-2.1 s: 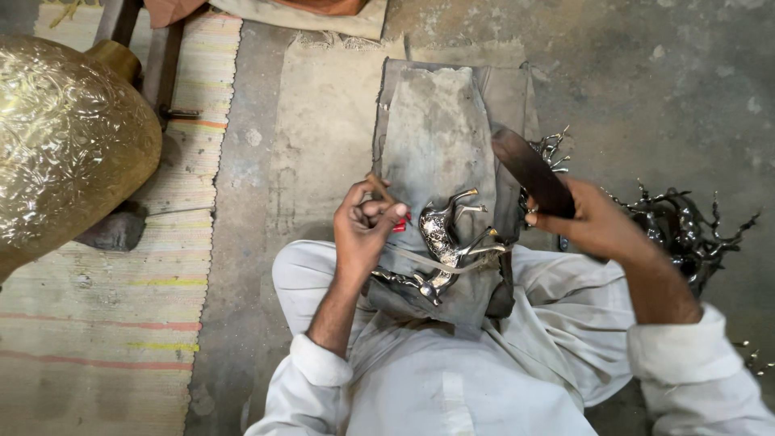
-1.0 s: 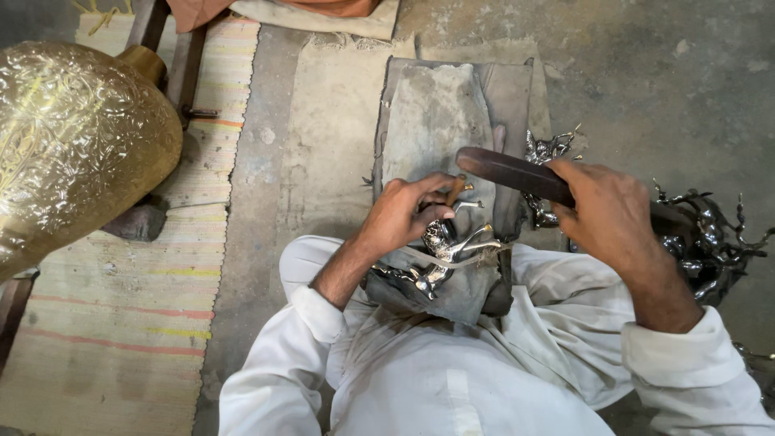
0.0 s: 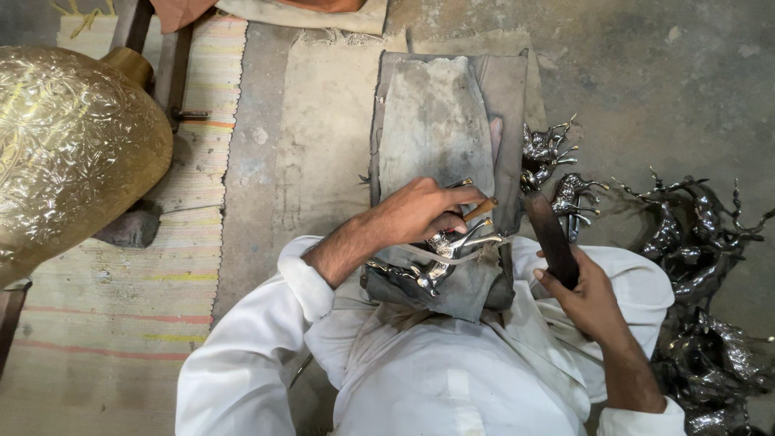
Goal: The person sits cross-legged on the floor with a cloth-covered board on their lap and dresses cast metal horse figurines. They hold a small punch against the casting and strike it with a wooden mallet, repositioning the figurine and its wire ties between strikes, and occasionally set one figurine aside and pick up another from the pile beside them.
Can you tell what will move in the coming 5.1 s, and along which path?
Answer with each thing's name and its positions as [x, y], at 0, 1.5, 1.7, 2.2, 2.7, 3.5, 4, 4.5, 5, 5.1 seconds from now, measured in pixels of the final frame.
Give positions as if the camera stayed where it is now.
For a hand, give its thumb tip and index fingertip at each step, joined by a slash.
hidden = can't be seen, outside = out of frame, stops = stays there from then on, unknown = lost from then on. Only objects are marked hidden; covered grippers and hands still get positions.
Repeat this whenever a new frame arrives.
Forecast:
dark wooden mallet stick: [557, 252] [573, 263] [569, 263] [579, 273] [503, 330] [503, 330] [503, 330] [503, 330] [498, 317] [497, 319]
small brown punch: [477, 212] [482, 226] [485, 227] [480, 217] [341, 199] hidden hidden [376, 189] [413, 175] [423, 176]
grey tie cord: [443, 259] [443, 259] [443, 259] [443, 259] [443, 259] [410, 249] [417, 229] [448, 153] stops
left hand: [466, 231]/[485, 200] [465, 240]/[491, 217] [465, 242]/[493, 219] [464, 233]/[493, 210] [350, 203]/[359, 197] [352, 139]/[363, 151] [367, 164]/[359, 181] [378, 189]/[383, 173] [425, 196]/[421, 170] [433, 197]/[429, 171]
right hand: [536, 274]/[543, 256] [553, 271]/[574, 252] [560, 279]/[576, 243] [567, 288]/[577, 251] [537, 281]/[543, 271] [456, 270]/[466, 253] [483, 258]/[501, 265] [527, 205]/[542, 187] [478, 270]/[487, 253] [480, 270]/[485, 250]

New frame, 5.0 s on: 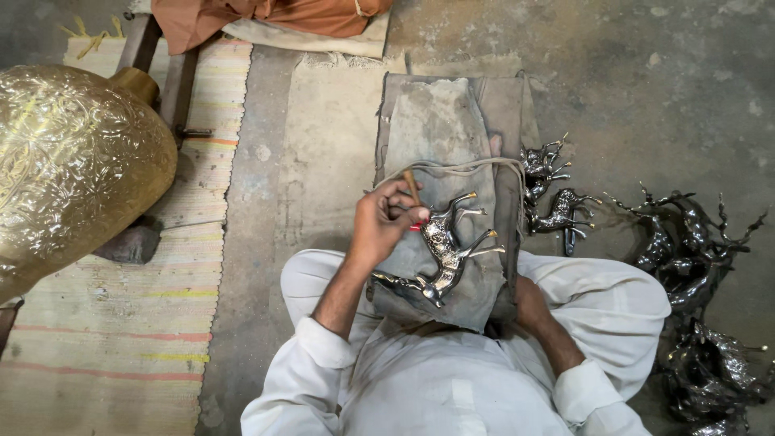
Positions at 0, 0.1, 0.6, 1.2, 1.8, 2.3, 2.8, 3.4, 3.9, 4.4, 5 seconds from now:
dark wooden mallet stick: [503, 328] [502, 330] [566, 240] [543, 143] [561, 156] [579, 258] hidden hidden hidden hidden hidden
small brown punch: [413, 190] [423, 191] [430, 192] [432, 196] [433, 199] [366, 224] [367, 274] [386, 302] [409, 287] [395, 250] [374, 203]
shiny metal horned animal figurine: [442, 247] [442, 247] [442, 247] [442, 247] [442, 247] [442, 247] [442, 247] [454, 252] [545, 230] [442, 236] [440, 239]
left hand: [426, 211]/[421, 186] [433, 211]/[429, 187] [439, 211]/[427, 185] [443, 214]/[428, 192] [443, 219]/[428, 197] [382, 240]/[372, 228] [384, 282]/[373, 271] [413, 295]/[404, 288] [432, 280]/[428, 267] [398, 253]/[400, 238] [392, 191]/[389, 161]
right hand: [478, 283]/[486, 267] [480, 284]/[484, 264] [560, 240]/[545, 232] [551, 168]/[528, 138] [561, 174]/[540, 139] [555, 269]/[561, 254] [475, 314]/[478, 289] [444, 324]/[462, 270] [591, 274]/[565, 254] [472, 268]/[462, 245] [526, 186]/[519, 179]

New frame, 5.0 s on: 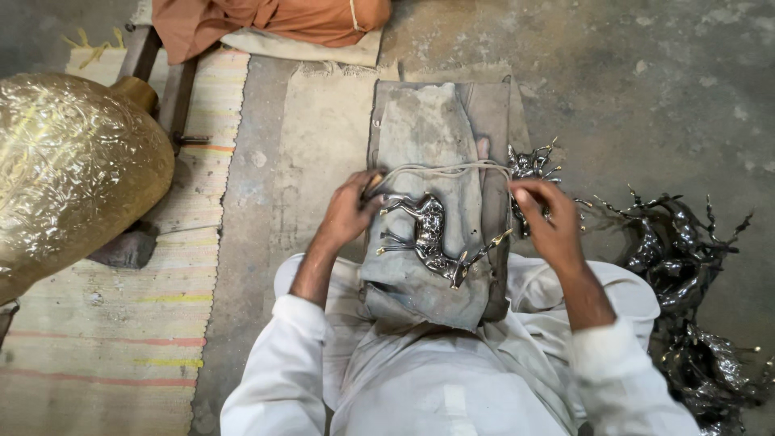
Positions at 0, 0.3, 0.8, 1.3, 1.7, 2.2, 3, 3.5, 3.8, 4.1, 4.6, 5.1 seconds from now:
small brown punch: [368, 207] [358, 184] [412, 282] [456, 334] [437, 313] [345, 241] [360, 221] [370, 208] [376, 249] [374, 234] hidden hidden
grey tie cord: [442, 170] [426, 181] [463, 253] [475, 287] [480, 270] [481, 267] [483, 264] [484, 264] [400, 237] [400, 236] [390, 227] [373, 225]
left hand: [386, 195]/[382, 166] [372, 185]/[364, 192] [426, 283]/[414, 288] [446, 338]/[448, 327] [427, 315]/[427, 311] [365, 248]/[352, 247] [366, 269]/[342, 265] [393, 204]/[376, 221] [384, 241]/[389, 225] [386, 234]/[383, 218] [384, 228]/[379, 210] [342, 192]/[337, 187]
right hand: [517, 188]/[510, 182] [466, 179]/[466, 171] [474, 211]/[475, 228] [475, 242]/[472, 236] [475, 238]/[481, 230] [475, 238]/[485, 237] [475, 243]/[481, 242] [474, 243]/[481, 243] [474, 246]/[481, 244] [485, 241]/[481, 242] [487, 242]/[480, 242] [491, 248]/[483, 246]

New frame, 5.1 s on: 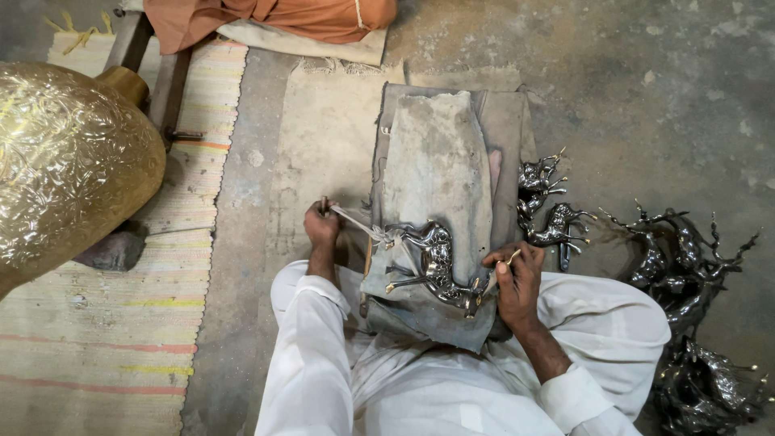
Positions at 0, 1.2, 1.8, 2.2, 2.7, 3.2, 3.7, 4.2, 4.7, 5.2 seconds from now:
dark wooden mallet stick: hidden hidden hidden hidden hidden [531, 293] [556, 280] [548, 275] [539, 256] [563, 225]
small brown punch: hidden hidden hidden [333, 244] [377, 246] [394, 249] [402, 251] [405, 254] [422, 265] hidden
left hand: [341, 194]/[335, 188] [383, 210]/[398, 200] [403, 206]/[408, 200] [339, 228]/[336, 229] [396, 267]/[389, 240] [415, 267]/[410, 248] [422, 268]/[419, 245] [428, 272]/[419, 249] [445, 278]/[429, 268] [444, 281]/[428, 264]
right hand: [494, 260]/[486, 257] [493, 255]/[484, 253] [496, 258]/[489, 252] [532, 239]/[528, 229] [484, 274]/[491, 268] [514, 251]/[502, 244] [539, 287]/[530, 267] [537, 288]/[522, 272] [530, 277]/[540, 254] [539, 231]/[526, 219]

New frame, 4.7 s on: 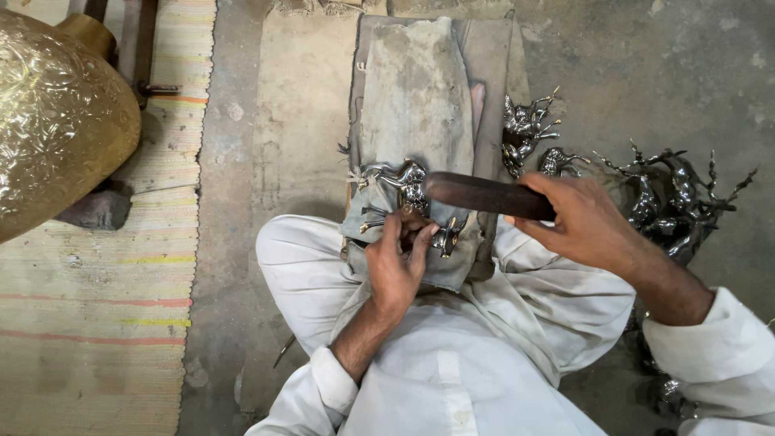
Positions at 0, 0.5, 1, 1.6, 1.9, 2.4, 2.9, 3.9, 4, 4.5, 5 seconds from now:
dark wooden mallet stick: [527, 202] [547, 165] [563, 147] [560, 139] [556, 146] [562, 141] [559, 144] [544, 160] [582, 159] [549, 175] [543, 212]
small brown punch: [408, 216] hidden hidden hidden hidden [415, 218] [420, 219] [431, 220] [424, 217] [392, 201] [459, 221]
left hand: [431, 227]/[415, 218] [431, 231]/[414, 215] [435, 230]/[415, 230] [435, 229]/[419, 229] [436, 228]/[418, 227] [438, 230]/[419, 228] [441, 232]/[425, 228] [440, 235]/[429, 212] [441, 235]/[430, 213] [417, 215]/[402, 203] [454, 239]/[456, 214]
right hand: [517, 223]/[528, 201] [523, 172]/[509, 161] [532, 172]/[517, 145] [535, 155]/[518, 133] [534, 170]/[518, 144] [544, 166]/[524, 145] [545, 156]/[528, 140] [557, 182]/[544, 154] [563, 179]/[545, 152] [545, 209]/[559, 169] [534, 239]/[542, 206]

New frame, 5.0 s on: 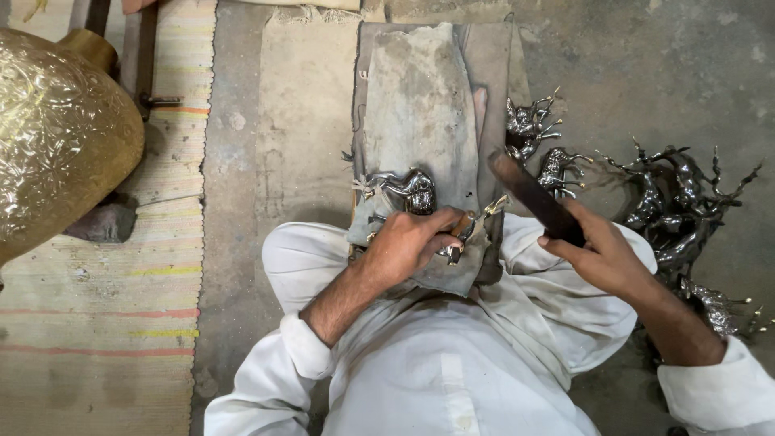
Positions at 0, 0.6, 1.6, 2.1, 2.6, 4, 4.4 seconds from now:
dark wooden mallet stick: [547, 212] [567, 228] [566, 235] [570, 222] [580, 221] [599, 222] [553, 232]
right hand: [540, 240]/[546, 207] [567, 242]/[566, 204] [570, 243]/[583, 220] [568, 235]/[584, 215] [562, 244]/[573, 218] [557, 248]/[573, 224] [550, 246]/[564, 220]

